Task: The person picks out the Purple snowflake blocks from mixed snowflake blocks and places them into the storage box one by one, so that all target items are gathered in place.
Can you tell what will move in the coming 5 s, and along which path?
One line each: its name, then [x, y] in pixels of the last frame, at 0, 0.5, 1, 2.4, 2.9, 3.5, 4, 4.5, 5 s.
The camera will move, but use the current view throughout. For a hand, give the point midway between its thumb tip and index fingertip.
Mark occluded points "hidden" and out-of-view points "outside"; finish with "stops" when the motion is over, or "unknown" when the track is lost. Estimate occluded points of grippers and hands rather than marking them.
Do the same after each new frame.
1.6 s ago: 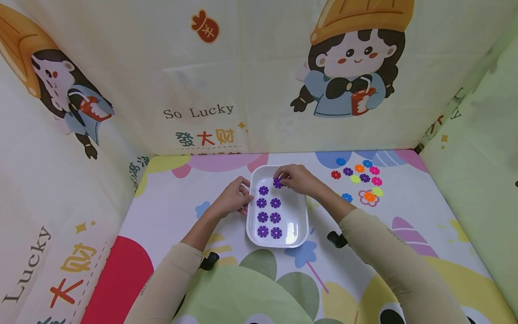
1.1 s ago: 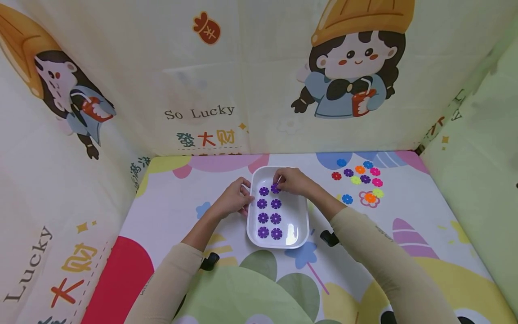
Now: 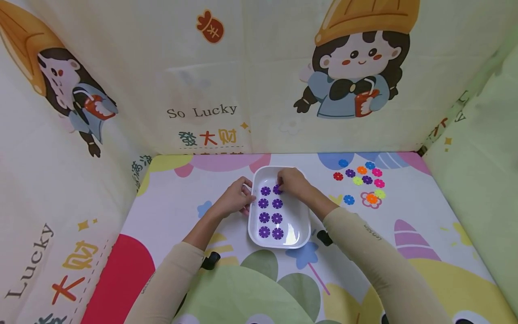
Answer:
right hand: [278, 187] [279, 187] [276, 184] [325, 178] [360, 177] [369, 179] stops

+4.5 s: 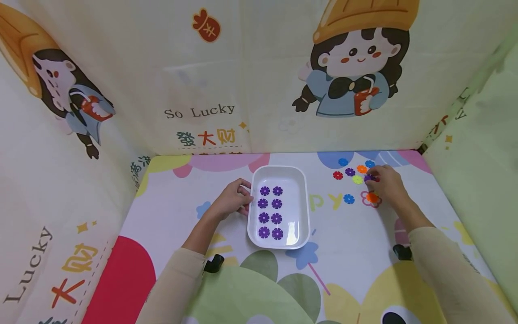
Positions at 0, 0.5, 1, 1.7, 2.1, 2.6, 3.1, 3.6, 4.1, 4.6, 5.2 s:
purple snowflake block: [368, 178] [367, 179] [360, 179] [337, 183] [322, 186] [300, 196] [289, 210] [286, 219] [289, 227] [291, 232] [291, 234]
right hand: [369, 180] [368, 179] [362, 178] [339, 182] [321, 187] [299, 196] [287, 212] [282, 220] [286, 229] [288, 232] [287, 233]

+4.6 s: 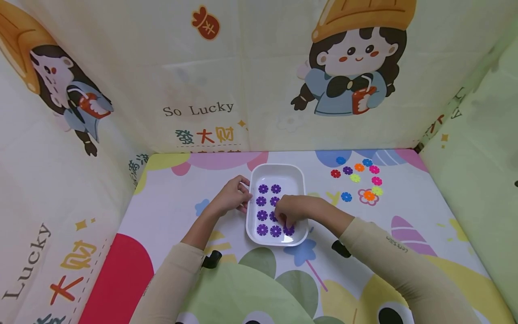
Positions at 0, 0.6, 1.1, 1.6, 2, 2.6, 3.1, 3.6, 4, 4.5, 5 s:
right hand: [286, 230] [285, 231] [281, 224] [294, 203] [322, 183] [348, 171] stops

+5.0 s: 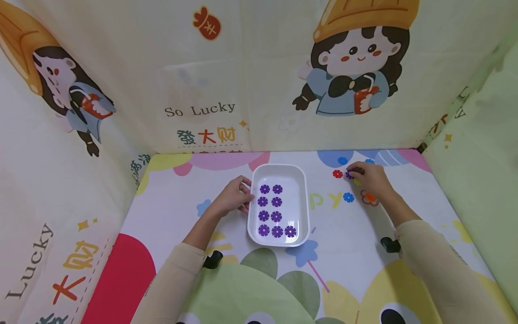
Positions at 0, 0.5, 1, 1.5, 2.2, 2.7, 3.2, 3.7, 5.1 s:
purple snowflake block: [350, 174] [341, 174] [320, 180] [304, 190] [287, 203] [287, 210] [288, 214] stops
right hand: [351, 173] [341, 173] [321, 179] [303, 190] [285, 205] [284, 211] [284, 215] [284, 216] [291, 195]

